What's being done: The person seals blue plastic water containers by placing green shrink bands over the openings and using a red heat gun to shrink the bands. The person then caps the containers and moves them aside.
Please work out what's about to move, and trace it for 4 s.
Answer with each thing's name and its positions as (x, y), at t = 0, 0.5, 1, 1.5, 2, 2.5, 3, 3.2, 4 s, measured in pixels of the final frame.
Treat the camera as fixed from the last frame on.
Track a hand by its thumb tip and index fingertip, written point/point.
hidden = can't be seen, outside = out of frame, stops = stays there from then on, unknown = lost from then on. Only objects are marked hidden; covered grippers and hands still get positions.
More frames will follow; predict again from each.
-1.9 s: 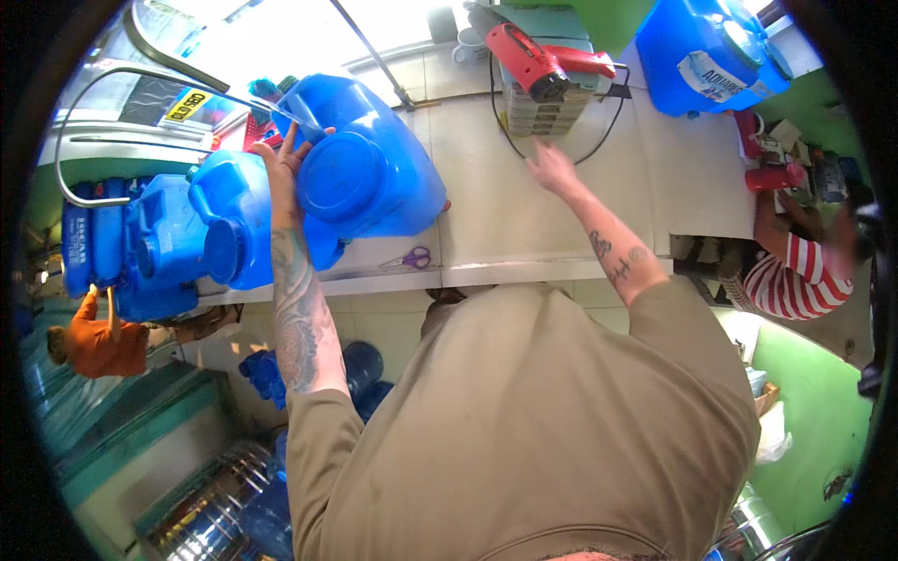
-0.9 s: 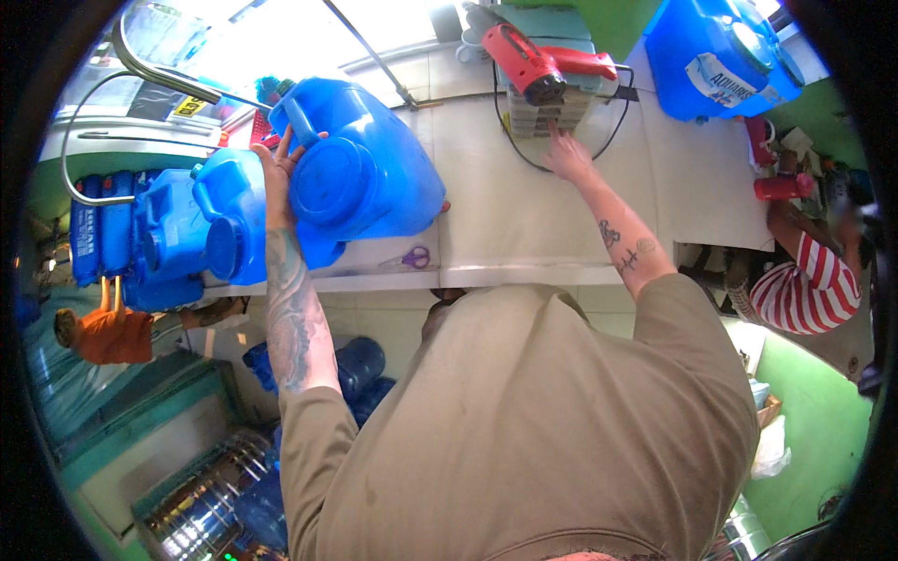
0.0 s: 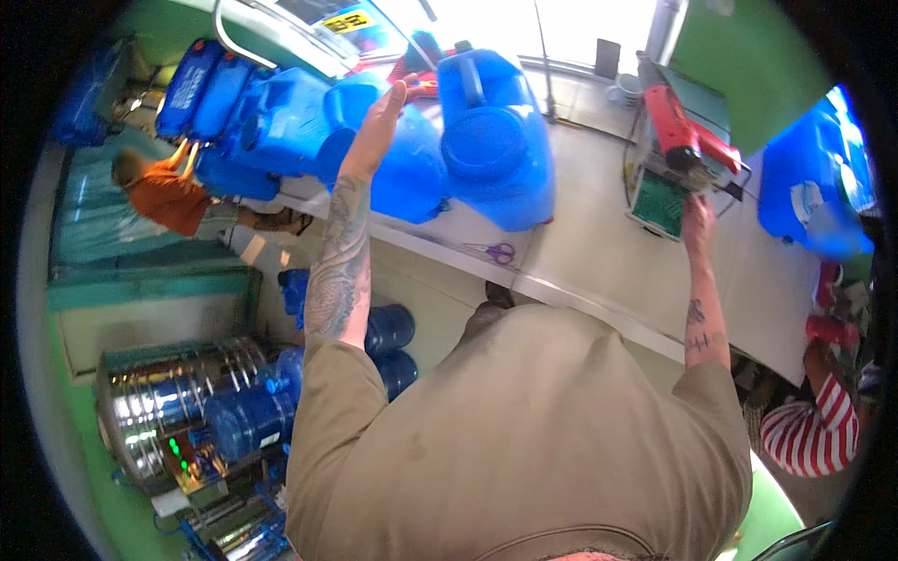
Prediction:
green shrink band: hidden (664, 183) (402, 127) (324, 150) (332, 144) (346, 157) stops
left hand: (397, 88)/(412, 79) (346, 146)/(335, 127) (324, 161)/(327, 136) (313, 152)/(304, 151) (319, 158)/(318, 137) (326, 164)/(331, 161) (328, 165)/(332, 160) (336, 156)/(347, 134) (485, 122)/(498, 104)
right hand: (689, 201)/(690, 195) (683, 187)/(690, 182) (421, 143)/(427, 132) (345, 136)/(351, 135) (368, 136)/(377, 129) (375, 148)/(377, 144) (376, 151)/(376, 144) (356, 148)/(352, 140) (646, 199)/(650, 190)

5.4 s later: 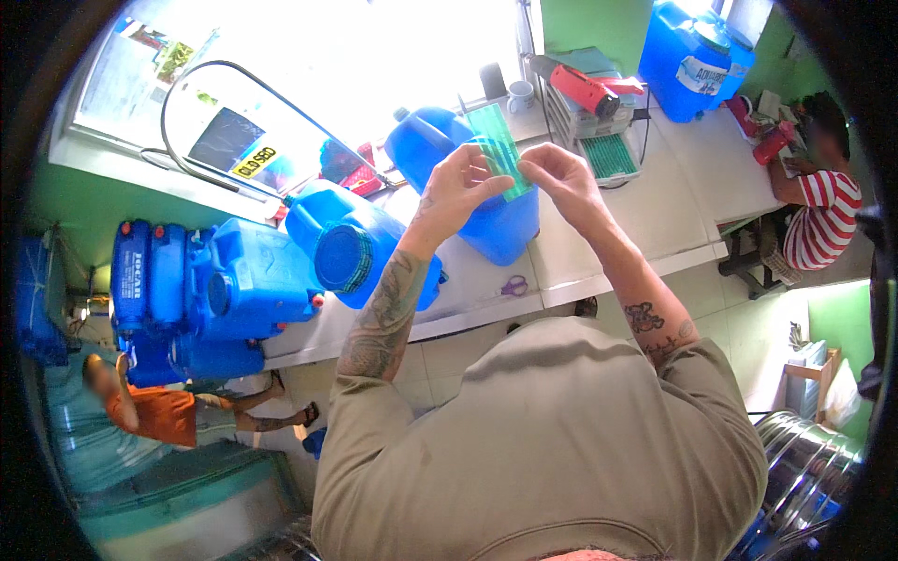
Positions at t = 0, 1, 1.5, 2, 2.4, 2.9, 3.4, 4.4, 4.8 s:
green shrink band: (498, 151) (484, 167) (496, 129) (452, 143) (463, 156) (469, 162) (486, 189) stops
red heat gun: (582, 90) (582, 90) (582, 90) (582, 90) (582, 90) (582, 90) (582, 90) (577, 95) (602, 85)
left hand: (508, 179)/(500, 163) (442, 164)/(437, 163) (449, 145)/(455, 144) (442, 144)/(444, 134) (460, 161)/(439, 159) (455, 184)/(432, 154) (483, 175)/(468, 144) (397, 195)/(356, 185) (347, 236)/(313, 227)
right hand: (520, 166)/(518, 167) (531, 171)/(529, 149) (535, 110)/(536, 93) (473, 151)/(470, 138) (476, 124)/(476, 124) (512, 136)/(506, 134) (537, 129)/(527, 124) (600, 95)/(585, 77) (615, 119)/(606, 116)

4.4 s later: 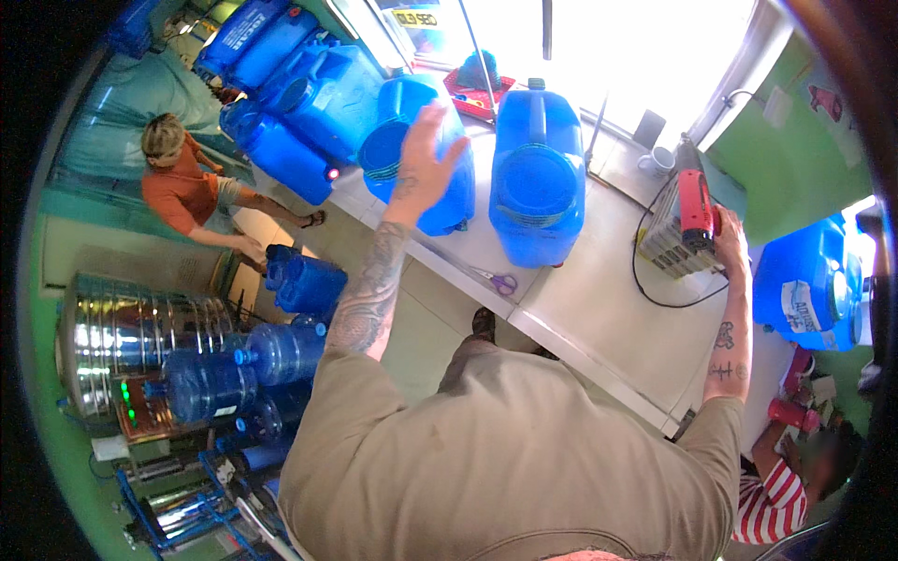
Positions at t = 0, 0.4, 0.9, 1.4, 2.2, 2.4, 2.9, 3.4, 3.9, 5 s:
red heat gun: (695, 208) (712, 222) (583, 194) (549, 183) (538, 183) (538, 179) (505, 102) (389, 94) (497, 159) (577, 218)
left hand: (465, 142)/(445, 108) (413, 137)/(398, 108) (399, 176)/(370, 130) (410, 178)/(379, 136) (414, 181)/(379, 137) (414, 180)/(380, 137) (415, 180)/(383, 134) (415, 179)/(385, 133) (398, 164)/(383, 130) (436, 163)/(426, 114)
right hand: (712, 227)/(717, 203) (693, 255)/(692, 246) (581, 236)/(574, 222) (547, 218)/(545, 215) (544, 216)/(535, 219) (542, 211)/(536, 215) (499, 111)/(508, 129) (388, 113)/(420, 121) (500, 191)/(503, 196) (563, 269)/(571, 242)

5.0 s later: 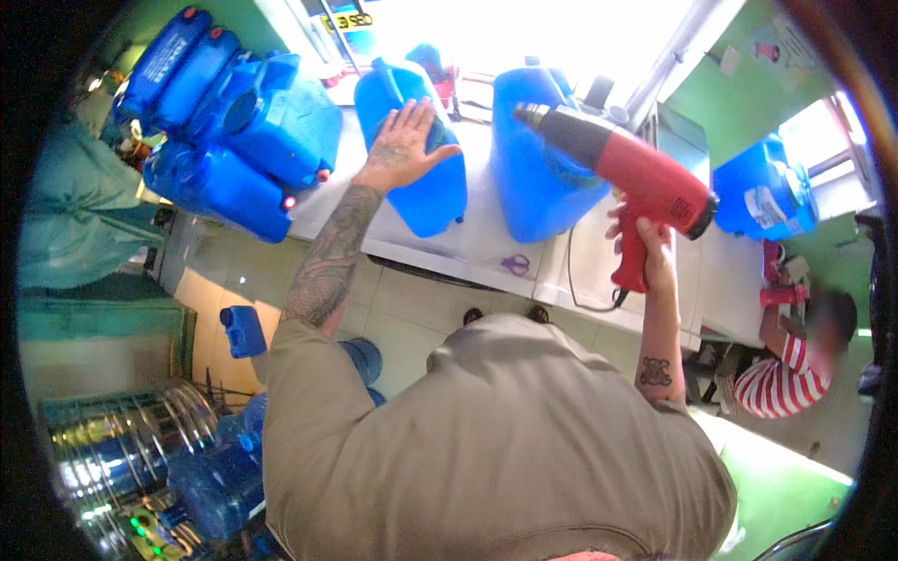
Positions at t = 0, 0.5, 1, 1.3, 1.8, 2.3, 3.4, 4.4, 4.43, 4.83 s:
red heat gun: (638, 171) (720, 199) (698, 221) (709, 208) (662, 101) (719, 206) (684, 155) (685, 145) stops
left hand: (455, 147)/(429, 99) (583, 196)/(525, 126) (563, 189)/(516, 131) (563, 188)/(520, 131) (573, 183)/(519, 125) (540, 123)/(530, 100) (616, 149)/(569, 89) (568, 208)/(514, 142) (569, 208)/(515, 141) (569, 210)/(522, 147)
right hand: (643, 216)/(626, 195) (719, 231)/(704, 218) (706, 251)/(687, 243) (720, 238)/(699, 231) (679, 122)/(664, 129) (726, 247)/(717, 230) (703, 173)/(696, 149) (557, 163)/(540, 111) (551, 165)/(536, 118) (586, 118)/(577, 109)

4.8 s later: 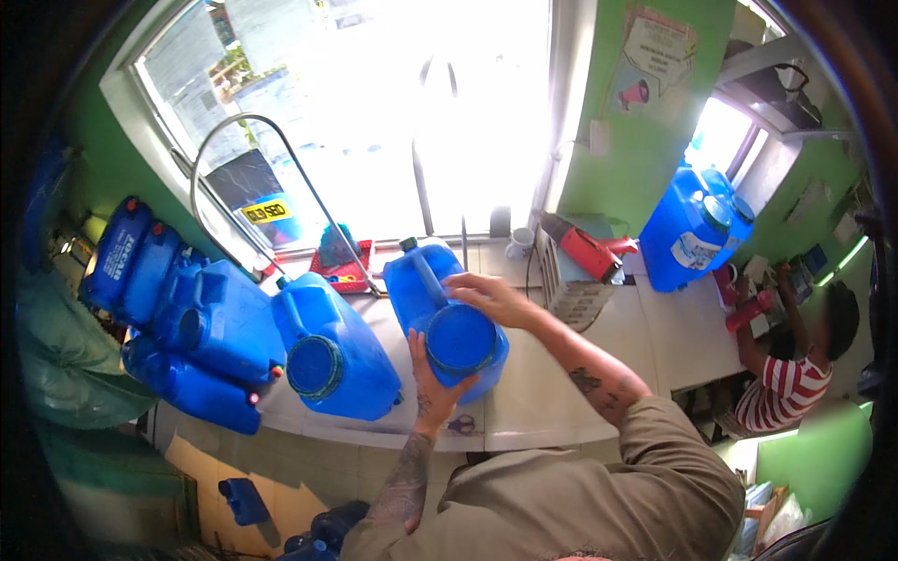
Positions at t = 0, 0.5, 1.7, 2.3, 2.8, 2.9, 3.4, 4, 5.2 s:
blue plastic water container: (446, 320) (438, 308) (434, 315) (455, 344) (544, 364) (572, 363) (704, 329) (735, 289) (723, 305)
blue plastic water container: (334, 351) (334, 351) (334, 351) (334, 351) (334, 351) (334, 351) (334, 351) (334, 351) (316, 345)
left hand: (478, 379)/(418, 337) (494, 360)/(465, 306) (398, 243)/(396, 241) (385, 279)/(393, 290) (467, 343)/(472, 351) (503, 352)/(505, 356) (682, 304)/(680, 298) (743, 322)/(745, 300) (347, 392)/(294, 359)
right hand: (460, 295)/(455, 283) (444, 321)/(441, 297) (429, 373)/(424, 322) (503, 397)/(470, 365) (600, 378)/(581, 348) (621, 360)/(609, 334) (737, 326)/(737, 305) (753, 298)/(767, 287) (302, 353)/(296, 340)

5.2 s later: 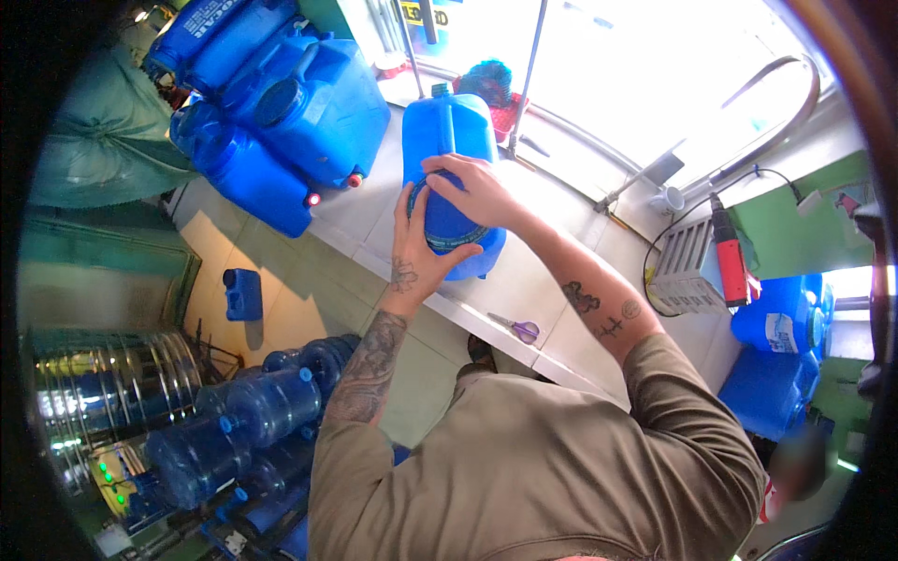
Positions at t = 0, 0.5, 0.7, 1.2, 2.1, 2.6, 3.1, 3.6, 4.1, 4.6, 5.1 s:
blue plastic water container: (452, 182) (449, 178) (445, 178) (439, 192) (490, 237) (499, 233) (510, 234) (500, 230) (505, 230) (614, 314) (704, 375)
green shrink band: (455, 224) (451, 215) (452, 218) (454, 223) (549, 228) (542, 233) (535, 237) (528, 242) (546, 255) (669, 333) (734, 380)
left hand: (463, 254)/(415, 185) (407, 202)/(365, 162) (427, 227)/(385, 179) (448, 267)/(404, 195) unknown
right hand: (437, 185)/(432, 165) (490, 169)/(489, 161) (449, 175)/(447, 150) (407, 188)/(400, 161) (577, 215)/(579, 197) (518, 194)/(517, 160) (530, 195)/(519, 176) (519, 253)/(528, 194) (549, 281)/(546, 223) (662, 349)/(676, 300) (726, 396)/(748, 365)

